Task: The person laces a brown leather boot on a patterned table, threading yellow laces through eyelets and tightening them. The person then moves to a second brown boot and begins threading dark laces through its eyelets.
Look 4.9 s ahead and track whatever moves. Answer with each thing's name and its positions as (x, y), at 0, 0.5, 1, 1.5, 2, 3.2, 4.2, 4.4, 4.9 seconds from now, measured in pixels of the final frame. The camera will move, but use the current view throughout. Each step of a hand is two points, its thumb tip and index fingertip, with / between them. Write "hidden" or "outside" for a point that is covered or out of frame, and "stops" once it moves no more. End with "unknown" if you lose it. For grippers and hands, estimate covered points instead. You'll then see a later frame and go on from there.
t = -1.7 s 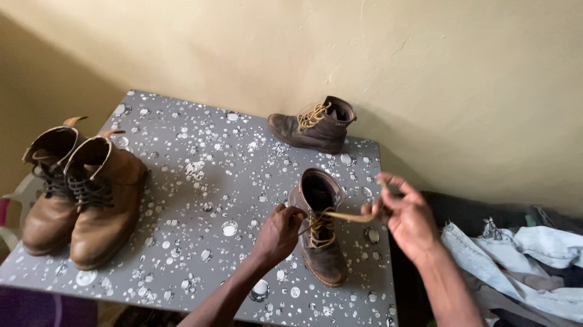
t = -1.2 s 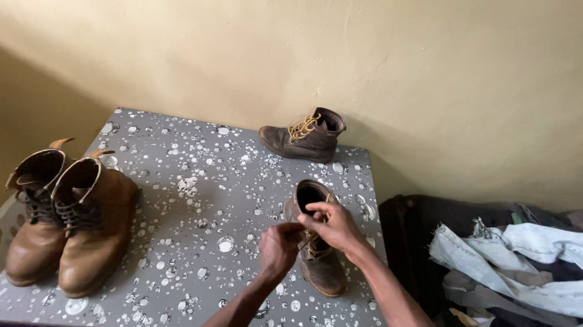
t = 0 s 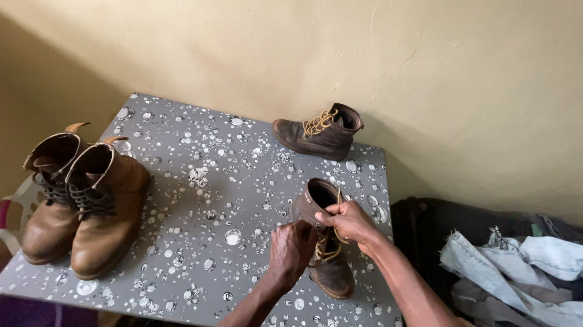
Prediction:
dark brown leather boot: (325, 243) (327, 243) (326, 243) (323, 242) (325, 243) (316, 247) (316, 252) stops
yellow bootlace: (328, 244) (328, 247) (328, 248) (318, 243) (324, 249) (325, 236) (316, 256) stops
left hand: (311, 231)/(309, 238) (315, 226)/(315, 233) (316, 231)/(321, 238) (311, 240)/(318, 239) (307, 223)/(316, 228) (294, 224)/(281, 225) (316, 235)/(306, 230) (323, 239)/(308, 232) (312, 231)/(302, 221)
right hand: (316, 217)/(319, 220) (328, 228)/(317, 223) (330, 231)/(320, 223) (319, 229)/(320, 227) (325, 223)/(324, 221) (365, 197)/(363, 201) (349, 222)/(339, 222) (337, 225)/(333, 224) (328, 226)/(326, 223)

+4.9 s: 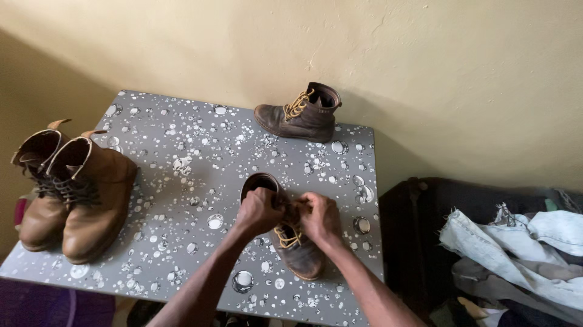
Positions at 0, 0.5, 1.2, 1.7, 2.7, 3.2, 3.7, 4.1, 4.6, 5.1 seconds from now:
yellow bootlace: (288, 235) (290, 234) (290, 240) (290, 237) (294, 235) (295, 238) (297, 234) (289, 221) (279, 206) (280, 219)
left hand: (283, 209)/(276, 201) (288, 213)/(283, 203) (292, 212)/(285, 208) (295, 209)/(290, 204) (296, 202)/(294, 202) (307, 211)/(296, 203) (305, 199)/(300, 205) (292, 175)/(294, 187) (248, 137)/(248, 161) (271, 165)/(286, 178)
right hand: (299, 203)/(299, 201) (298, 203)/(302, 204) (305, 206)/(305, 203) (303, 205)/(302, 208) (306, 190)/(305, 204) (307, 185)/(308, 206) (304, 184)/(308, 200) (301, 184)/(309, 195) (293, 183)/(304, 180) (286, 214)/(291, 208)

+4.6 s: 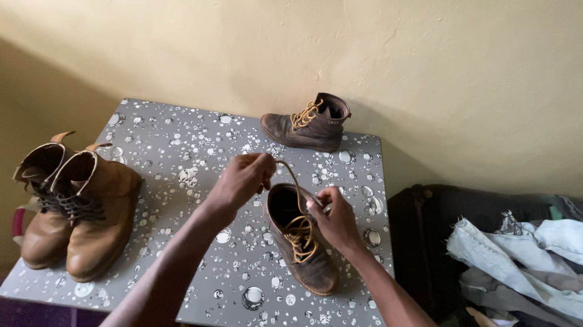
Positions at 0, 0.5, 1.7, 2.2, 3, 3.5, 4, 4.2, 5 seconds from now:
yellow bootlace: (300, 229) (299, 241) (308, 241) stops
left hand: (269, 156)/(268, 181) (292, 186)/(306, 199) (301, 221)/(281, 211) (305, 240)/(293, 230) (273, 230)/(274, 218) (298, 231)/(296, 239) (296, 218)/(294, 224) (292, 219)/(291, 228) (295, 218)/(296, 232)
right hand: (310, 200)/(320, 198) (303, 233)/(309, 228) (322, 213)/(329, 205) (295, 219)/(302, 214) (305, 210)/(307, 207) (303, 209)/(304, 207) (301, 212)/(301, 210) (302, 212)/(301, 211) (304, 207)/(312, 219)

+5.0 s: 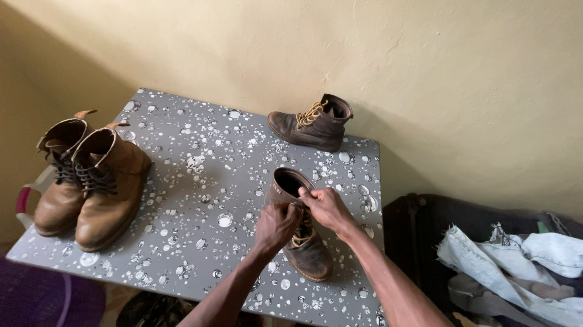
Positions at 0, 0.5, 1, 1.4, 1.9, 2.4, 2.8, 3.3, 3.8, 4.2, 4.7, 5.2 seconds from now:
dark brown leather boot: (301, 227) (301, 228) (301, 229) (302, 227) (301, 229) (304, 230) (303, 228) (303, 229) (302, 230) (306, 237) stops
left hand: (293, 204)/(293, 218) (296, 208)/(296, 219) (295, 209)/(296, 218) (291, 208)/(297, 217) (289, 203)/(280, 219) (289, 205)/(282, 221) (287, 201)/(276, 205) (284, 204)/(289, 205) (286, 209)/(290, 208) (286, 219)/(291, 216) (300, 213)/(290, 218) (291, 194)/(290, 196)
right hand: (302, 195)/(309, 208) (301, 206)/(299, 203) (300, 210)/(298, 206) (300, 207)/(297, 207) (300, 208)/(298, 206) (301, 211)/(296, 207) (303, 210)/(293, 208) (303, 209)/(293, 209) (302, 204)/(294, 206) (315, 182)/(314, 189) (305, 202)/(314, 197) (318, 217)/(311, 207)

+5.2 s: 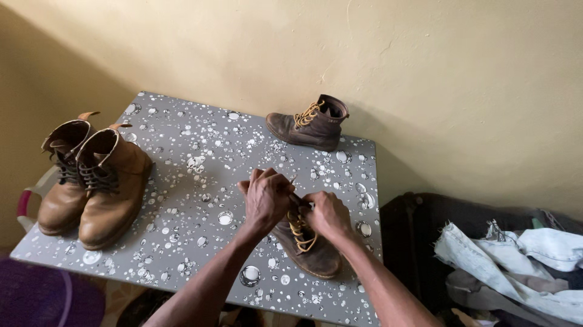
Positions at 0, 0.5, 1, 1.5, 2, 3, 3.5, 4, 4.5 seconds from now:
dark brown leather boot: (302, 233) (301, 237) (293, 238) (291, 236) stops
yellow bootlace: (302, 231) (299, 230) (293, 231) (294, 234) (292, 229) stops
left hand: (288, 188)/(287, 190) (292, 164)/(290, 166) (292, 191)/(293, 184) (296, 209)/(294, 205) (279, 201)/(283, 197) (285, 203)/(293, 197) (285, 204)/(292, 197) (288, 203)/(296, 197) (290, 204)/(293, 197)
right hand: (315, 212)/(309, 202) (306, 211)/(312, 207) (318, 212)/(317, 201) (329, 230)/(327, 202) (316, 211)/(310, 213) (306, 205)/(302, 210) (304, 209)/(302, 210) (303, 201)/(307, 208) (306, 205)/(304, 211)

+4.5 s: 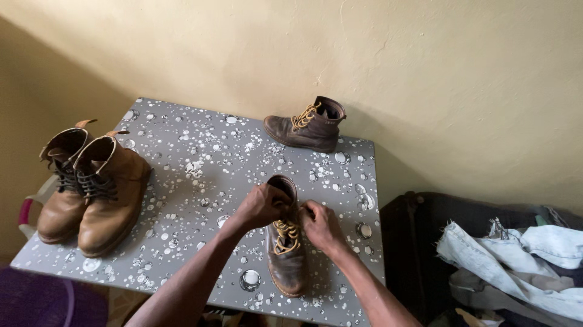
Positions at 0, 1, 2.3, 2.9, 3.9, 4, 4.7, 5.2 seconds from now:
yellow bootlace: (286, 233) (286, 235) (287, 242) (286, 246) (287, 233) (287, 231) (286, 221) (293, 232)
left hand: (285, 209)/(289, 201) (290, 212)/(294, 206) (298, 212)/(293, 210) (302, 207)/(296, 210) (284, 169)/(276, 187) (283, 170)/(281, 187) (276, 195)/(294, 172) (280, 218)/(299, 196)
right hand: (302, 209)/(301, 215) (301, 213)/(306, 216) (303, 200)/(305, 214) (308, 199)/(308, 219) (304, 204)/(306, 221) (303, 203)/(304, 219) (320, 204)/(323, 196) (318, 196)/(318, 204)

